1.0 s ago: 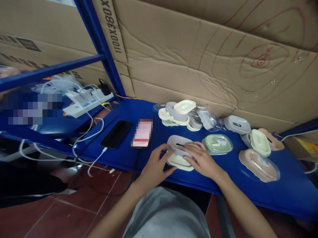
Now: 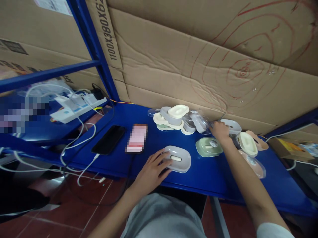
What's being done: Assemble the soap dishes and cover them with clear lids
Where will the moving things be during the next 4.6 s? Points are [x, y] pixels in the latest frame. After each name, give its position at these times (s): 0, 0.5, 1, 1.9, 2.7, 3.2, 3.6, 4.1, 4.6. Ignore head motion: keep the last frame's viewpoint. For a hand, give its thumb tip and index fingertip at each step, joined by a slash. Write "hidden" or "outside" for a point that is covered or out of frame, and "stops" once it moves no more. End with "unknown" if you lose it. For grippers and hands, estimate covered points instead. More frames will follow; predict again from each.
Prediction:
grey slotted soap dish: [177, 159] [181, 163] [179, 163] [183, 166] [188, 165] [190, 164] [204, 167] [212, 159] [211, 161]
clear plastic lid: [212, 126] [215, 124] [177, 160] [181, 164] [187, 162] [189, 161] [202, 163] [212, 156] [212, 159]
grey slotted soap dish: [169, 116] [169, 116] [169, 116] [169, 116] [169, 116] [169, 116] [175, 120] [176, 130] [173, 152]
left hand: [169, 169]/[174, 163] [172, 175]/[175, 168] [171, 175]/[176, 160] [171, 176]/[175, 168] [176, 171]/[180, 161] [177, 172]/[181, 162] [174, 127]/[177, 119] [181, 146]/[183, 139] [173, 168]/[179, 163]
right hand: [212, 125]/[215, 124] [222, 120]/[222, 114] [187, 168]/[177, 160] [182, 182]/[177, 169] [187, 176]/[184, 161] [186, 176]/[183, 161] [203, 175]/[196, 164] [199, 169]/[195, 160] [187, 169]/[179, 161]

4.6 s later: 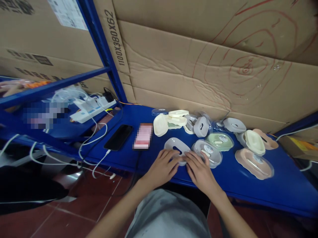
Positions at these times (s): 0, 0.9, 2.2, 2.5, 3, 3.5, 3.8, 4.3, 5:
grey slotted soap dish: [177, 149] [175, 168] [173, 154] [177, 156] stops
cream soap dish base: [160, 125] [168, 132] [173, 155] hidden hidden hidden hidden hidden hidden
clear plastic lid: hidden hidden hidden hidden [217, 121] [179, 153] [177, 153] stops
left hand: [176, 164]/[182, 159] [166, 182]/[170, 176] [165, 165]/[170, 160] [171, 167]/[175, 162] [172, 167]/[176, 163] [170, 167]/[172, 151] [170, 166]/[171, 150] [169, 166]/[172, 153] [170, 166]/[174, 153]
right hand: [190, 165]/[182, 158] [176, 144]/[172, 140] [180, 170]/[177, 163] [202, 138]/[202, 132] [214, 119]/[214, 117] [191, 162]/[187, 155] [190, 168]/[183, 159] [186, 170]/[181, 162] [185, 171]/[184, 155]

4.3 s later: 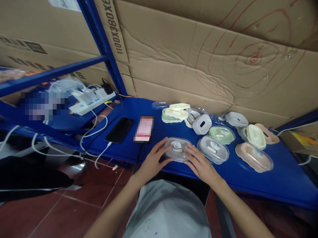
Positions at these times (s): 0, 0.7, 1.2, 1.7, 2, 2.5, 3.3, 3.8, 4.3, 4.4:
grey slotted soap dish: [177, 150] [179, 151] [241, 165] [243, 168] [238, 164] stops
clear plastic lid: [177, 147] [179, 148] [240, 162] stops
grey slotted soap dish: [202, 124] [202, 124] [202, 124] [205, 126] [200, 127] [187, 150] [200, 151] [180, 153] stops
cream soap dish base: [177, 114] [177, 114] [177, 114] [177, 114] [177, 114] [177, 114] [170, 144] [177, 163] hidden hidden
left hand: [170, 159]/[173, 146] [171, 159]/[174, 146] [175, 161]/[178, 144] [194, 134]/[203, 130] [189, 135]/[194, 133] [163, 148]/[178, 139] [166, 153]/[171, 151] [171, 164]/[177, 154] stops
right hand: [186, 163]/[182, 155] [185, 164]/[185, 148] [228, 174]/[253, 167] [230, 171]/[250, 163] [206, 166]/[205, 155] [193, 162]/[187, 152] [198, 164]/[197, 158] [183, 168]/[175, 160] [196, 138]/[191, 130] [201, 123]/[200, 113]

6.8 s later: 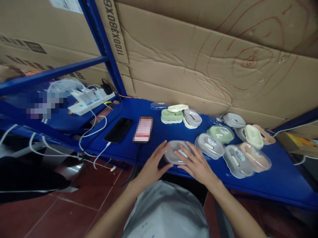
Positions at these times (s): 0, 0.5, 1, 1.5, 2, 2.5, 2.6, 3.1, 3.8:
grey slotted soap dish: [178, 153] [229, 141] [234, 143] stops
clear plastic lid: [178, 150] [230, 139] [235, 141] stops
green slotted soap dish: [172, 116] [172, 116] [176, 118] [181, 146] [181, 148] [181, 148] [180, 148] [183, 148] [182, 150]
clear plastic lid: hidden hidden hidden [193, 116] [193, 116] [192, 115] [191, 114] [186, 130] [183, 146]
left hand: [171, 164]/[170, 145] [164, 134]/[167, 125] [169, 120]/[172, 117] [174, 154]/[180, 150] [175, 159]/[180, 154] [185, 114]/[191, 108] [185, 113]/[191, 108] [174, 136]/[180, 128] [175, 157]/[178, 150]
right hand: [181, 165]/[177, 152] [227, 149]/[235, 137] [193, 159]/[191, 147] [189, 161]/[186, 148] [190, 161]/[185, 154] [190, 161]/[188, 151] [191, 161]/[188, 151] [193, 159]/[204, 145] [192, 160]/[191, 149]

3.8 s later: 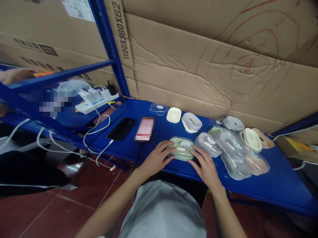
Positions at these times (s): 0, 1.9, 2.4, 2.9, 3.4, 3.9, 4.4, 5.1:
green slotted soap dish: [181, 149] [177, 132] stops
clear plastic lid: [182, 146] [178, 129] stops
grey slotted soap dish: [192, 122] [194, 122] [181, 153] [172, 152] [171, 150] [171, 149] [181, 155] [179, 142]
cream soap dish base: [189, 130] [189, 130] [189, 130] [189, 130] [189, 121] [182, 162] [182, 156] hidden
left hand: [174, 156]/[177, 150] [188, 119]/[189, 120] [175, 161]/[180, 160] [170, 164]/[173, 157] [168, 161]/[172, 155] [165, 162]/[170, 155] [180, 167]/[183, 160] [176, 150]/[173, 133]

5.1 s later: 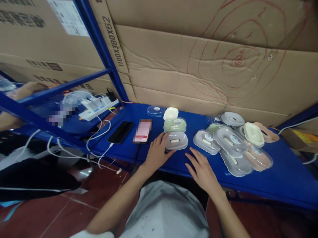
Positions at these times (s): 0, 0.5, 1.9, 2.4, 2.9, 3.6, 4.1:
grey slotted soap dish: [175, 141] [183, 133] [173, 142] [173, 142] [173, 142] [176, 142] [176, 142]
clear plastic lid: [156, 110] [156, 110] [152, 109] [173, 138] [173, 140] [176, 139] [176, 140]
left hand: [173, 149]/[170, 133] [185, 143]/[179, 132] [154, 113]/[156, 106] [170, 146]/[174, 139] [170, 150]/[173, 140] [174, 150]/[172, 136] [171, 149]/[175, 137]
right hand: [188, 164]/[185, 154] [189, 164]/[185, 156] [180, 156]/[175, 146] [182, 152]/[185, 137] [182, 153]/[181, 138] [183, 151]/[183, 137] [182, 151]/[186, 135]

